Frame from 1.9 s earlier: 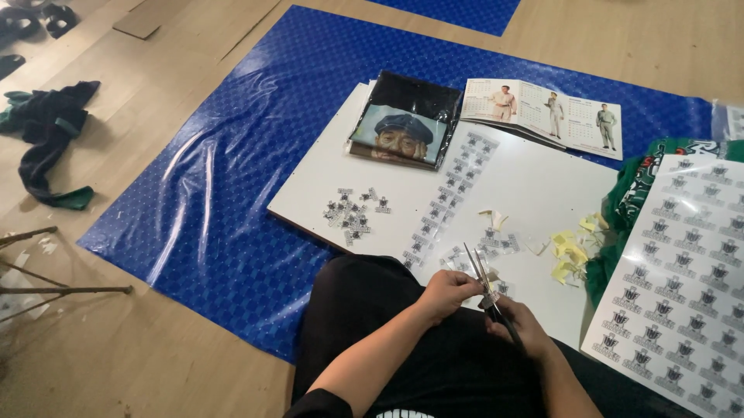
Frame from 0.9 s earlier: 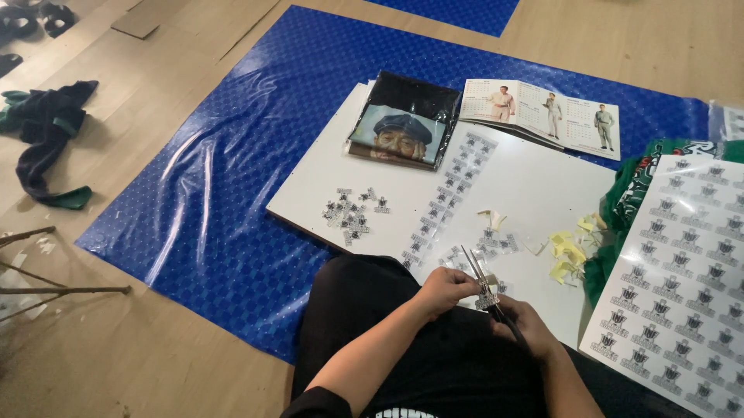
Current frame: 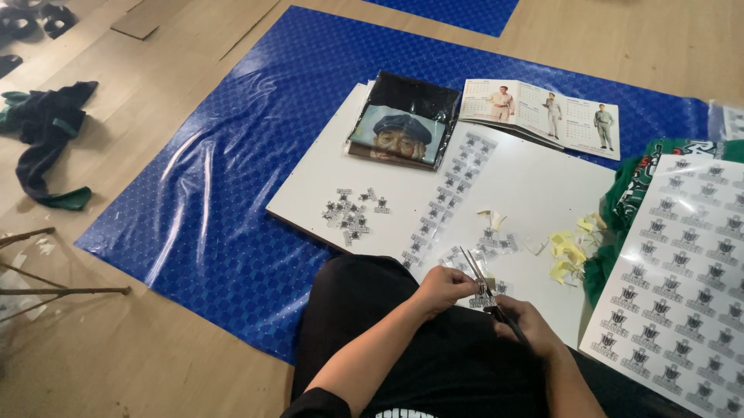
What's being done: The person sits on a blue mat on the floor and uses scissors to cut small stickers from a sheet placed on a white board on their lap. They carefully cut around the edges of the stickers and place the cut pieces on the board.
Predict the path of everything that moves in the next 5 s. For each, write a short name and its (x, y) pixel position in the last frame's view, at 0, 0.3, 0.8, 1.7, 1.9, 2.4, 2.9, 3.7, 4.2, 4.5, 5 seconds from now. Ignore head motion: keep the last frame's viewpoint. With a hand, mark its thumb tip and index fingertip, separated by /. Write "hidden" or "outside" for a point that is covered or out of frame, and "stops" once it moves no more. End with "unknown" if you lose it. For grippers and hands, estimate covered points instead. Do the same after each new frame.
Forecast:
black-handled scissors: (489, 296) (490, 297) (490, 296) (494, 298) (508, 284) (510, 274) (504, 277) (506, 278) (510, 284) (498, 291) (543, 303)
small clear logo sticker: (481, 295) (480, 295) (477, 295) (474, 294) (473, 291) (477, 291) (471, 294) (480, 294) (371, 197) stops
left hand: (476, 287)/(474, 295) (475, 288)/(474, 294) (473, 287)/(471, 294) (471, 284)/(471, 290) (473, 282)/(470, 287) (476, 285)/(473, 288) (464, 270)/(472, 286) (476, 294)/(472, 298) (380, 216)/(375, 228) (427, 254)/(416, 251) (420, 264)/(418, 255)
right hand: (489, 325)/(483, 315) (491, 325)/(483, 316) (491, 326)/(489, 320) (493, 326)/(489, 317) (499, 308)/(498, 293) (484, 296)/(493, 278) (480, 301)/(489, 284) (485, 299)/(494, 284) (493, 302)/(508, 289) (501, 319)/(507, 297) (554, 329)/(551, 304)

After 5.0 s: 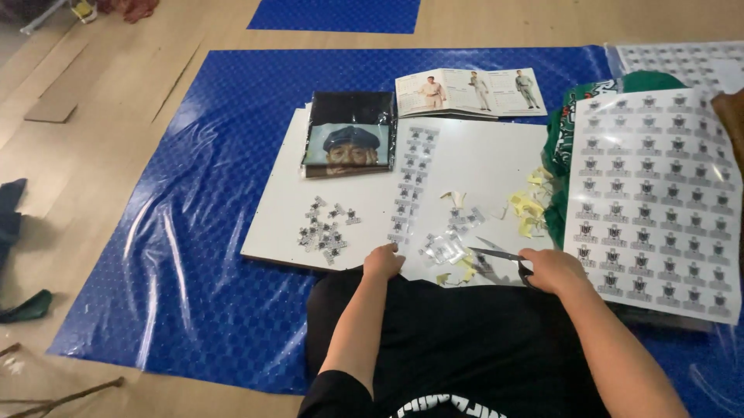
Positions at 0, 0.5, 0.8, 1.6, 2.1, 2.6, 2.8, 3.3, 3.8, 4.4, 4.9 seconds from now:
black-handled scissors: (514, 259) (504, 254) (503, 248) (519, 229) (535, 220) (515, 225) (474, 241) (465, 252) (465, 241) (463, 238) (468, 234)
square yellow-backed logo sticker: hidden hidden hidden hidden hidden (421, 220) (419, 227) (426, 222) (431, 211) (443, 217) (447, 215)
left hand: (400, 259)/(396, 251) (443, 293)/(460, 285) (438, 260)/(441, 244) (476, 282)/(487, 264) (479, 272)/(483, 266) (415, 222)/(413, 222) (413, 227)/(408, 234) (421, 226)/(401, 214) (424, 215)/(422, 216) (437, 217)/(439, 217) (444, 222)/(445, 227)
right hand: (529, 279)/(522, 258) (518, 273)/(515, 257) (517, 269)/(515, 252) (519, 250)/(528, 234) (530, 236)/(540, 229) (509, 238)/(515, 233) (476, 257)/(475, 243) (470, 269)/(475, 258) (460, 257)/(462, 251) (460, 252)/(457, 247) (463, 246)/(461, 241)

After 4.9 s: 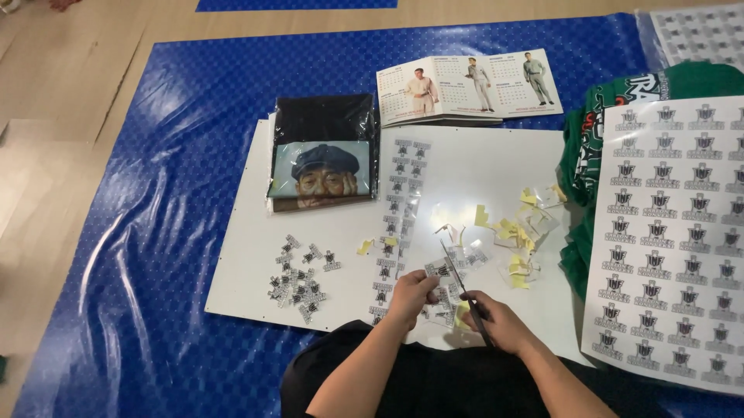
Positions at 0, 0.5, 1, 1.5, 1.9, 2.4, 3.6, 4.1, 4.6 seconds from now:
black-handled scissors: (466, 294) (482, 285) (485, 285) (479, 284) (476, 289) (456, 302) stops
square yellow-backed logo sticker: (441, 271) (446, 273) (459, 308) (464, 315) (458, 289) (401, 242) (407, 244) (409, 246) (405, 252)
left hand: (437, 278)/(438, 286) (440, 277)/(445, 286) (456, 294)/(457, 290) (459, 313)/(459, 310) (449, 297)/(453, 295) (399, 254)/(398, 259) (407, 255)/(408, 256) (407, 257)/(408, 262) (404, 257)/(402, 256)
right hand: (461, 314)/(458, 300) (467, 308)/(470, 286) (473, 308)/(478, 288) (468, 308)/(472, 288) (465, 313)/(470, 290) (457, 329)/(455, 305) (455, 332)/(454, 318) (453, 331)/(452, 315) (455, 328)/(458, 309)

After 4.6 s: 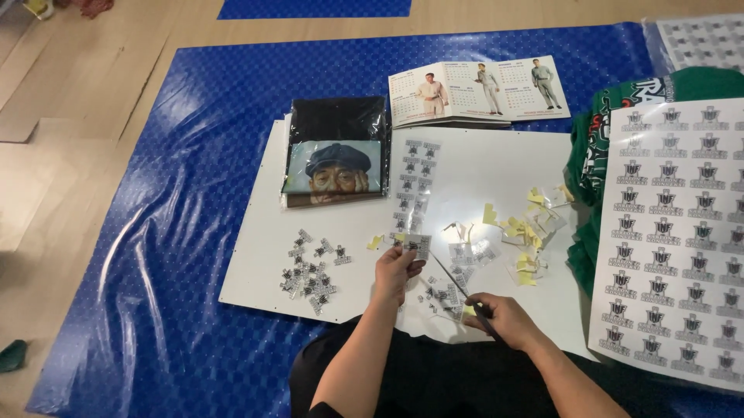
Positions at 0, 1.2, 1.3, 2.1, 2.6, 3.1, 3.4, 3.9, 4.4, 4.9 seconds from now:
square yellow-backed logo sticker: (415, 246) (411, 244) (410, 243) (409, 250) (418, 256) (441, 274) (442, 275) (436, 271) stops
left hand: (414, 251)/(412, 251) (419, 251)/(413, 257) (419, 251)/(409, 259) (419, 251)/(416, 254) (425, 255)/(423, 260) (450, 276)/(451, 277) (453, 277)/(454, 282) (444, 270)/(444, 271) stops
right hand: (462, 320)/(465, 303) (460, 320)/(457, 303) (461, 321)/(456, 303) (460, 321)/(455, 312) (465, 309)/(458, 300) (456, 319)/(453, 304) (455, 319)/(452, 301) (457, 314)/(453, 305) (466, 301)/(458, 297) (466, 302)/(459, 298)

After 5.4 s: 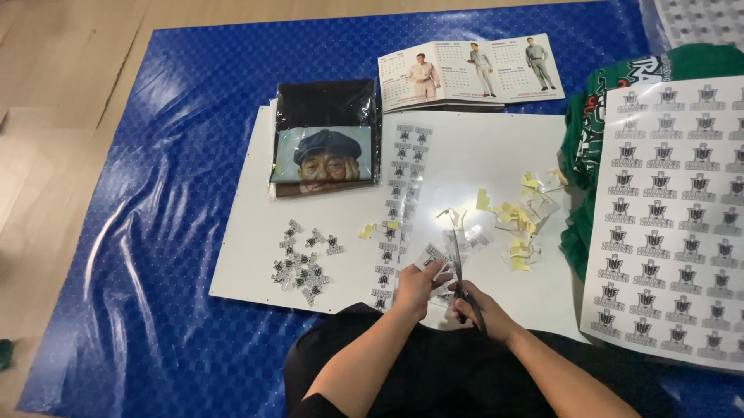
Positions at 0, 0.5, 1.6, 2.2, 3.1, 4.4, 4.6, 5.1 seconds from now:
left hand: (441, 259)/(437, 264) (447, 265)/(446, 273) (450, 266)/(447, 277) (450, 266)/(441, 270) (450, 265)/(452, 268) stops

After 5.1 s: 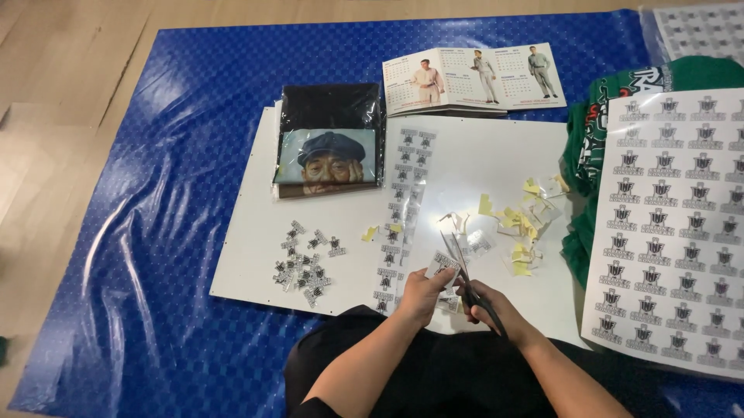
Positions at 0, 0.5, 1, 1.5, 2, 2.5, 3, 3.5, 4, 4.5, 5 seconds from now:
left hand: (454, 270)/(454, 270) (455, 267)/(448, 275) (458, 265)/(450, 273) (448, 273)/(441, 279) (441, 269)/(436, 273) (455, 272)/(448, 277) (453, 268)/(448, 274) (454, 270)/(449, 274) (452, 272)/(447, 275) stops
right hand: (468, 308)/(452, 287) (468, 310)/(460, 300) (469, 310)/(462, 302) (467, 313)/(462, 299) (461, 315)/(456, 294) (461, 311)/(458, 300) stops

